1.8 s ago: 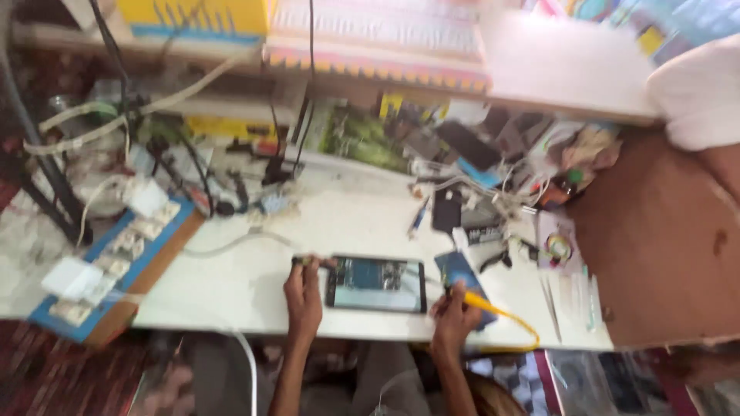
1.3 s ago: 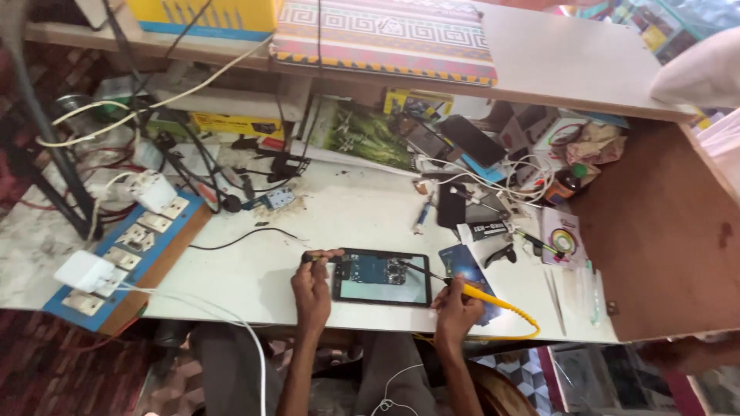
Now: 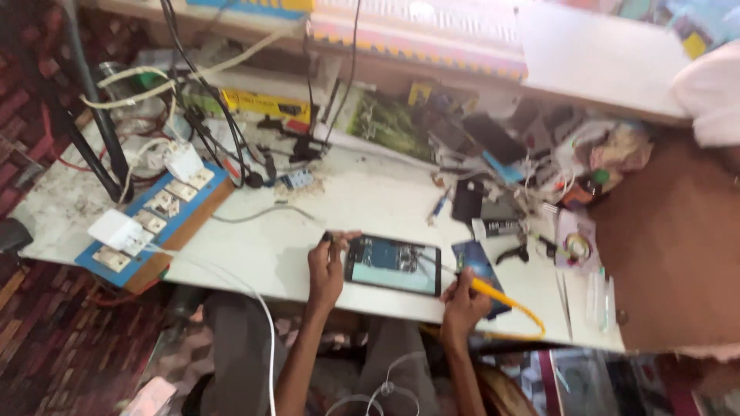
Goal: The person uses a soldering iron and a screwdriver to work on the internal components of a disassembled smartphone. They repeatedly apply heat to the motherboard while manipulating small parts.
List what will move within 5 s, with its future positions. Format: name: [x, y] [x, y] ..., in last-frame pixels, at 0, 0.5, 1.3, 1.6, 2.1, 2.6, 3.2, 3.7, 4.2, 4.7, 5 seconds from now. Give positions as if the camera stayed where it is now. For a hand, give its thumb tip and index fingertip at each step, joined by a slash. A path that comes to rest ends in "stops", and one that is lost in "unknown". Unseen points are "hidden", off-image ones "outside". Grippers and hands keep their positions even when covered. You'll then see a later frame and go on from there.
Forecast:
small black screwdriver: [333, 238] [324, 237] [324, 235] [323, 236] [317, 239] [316, 242] [325, 241] stops
left hand: [340, 236]/[350, 237] [332, 233]/[345, 233] [334, 234]/[344, 238] [334, 235]/[344, 239] [328, 238]/[340, 241] [325, 242]/[334, 242] [335, 242]/[344, 243] [333, 243]/[340, 245] [335, 239]/[342, 241] stops
right hand: [469, 270]/[462, 277] [465, 272]/[459, 277] [467, 270]/[463, 276] [465, 268]/[461, 276] [460, 272]/[457, 278] [454, 273]/[451, 278] [470, 275]/[465, 284] [470, 270]/[466, 279] [468, 266]/[465, 277] [470, 269]/[464, 276] [474, 268]/[468, 274]

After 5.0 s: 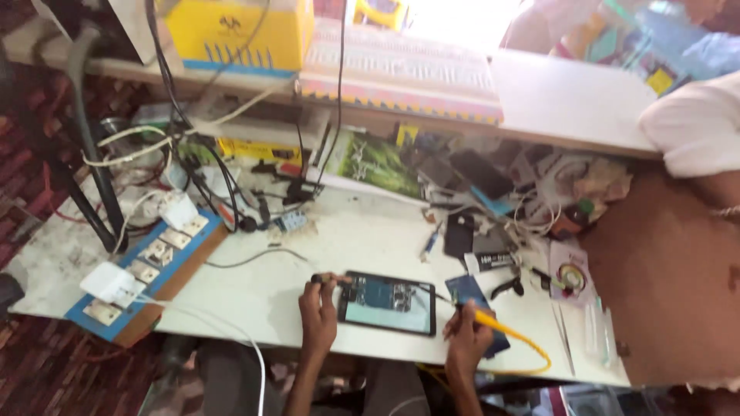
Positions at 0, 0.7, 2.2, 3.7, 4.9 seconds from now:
right hand: [471, 302]/[466, 308] [464, 295]/[467, 290] [464, 298]/[456, 303] [470, 308]/[462, 309] [459, 309]/[455, 315]

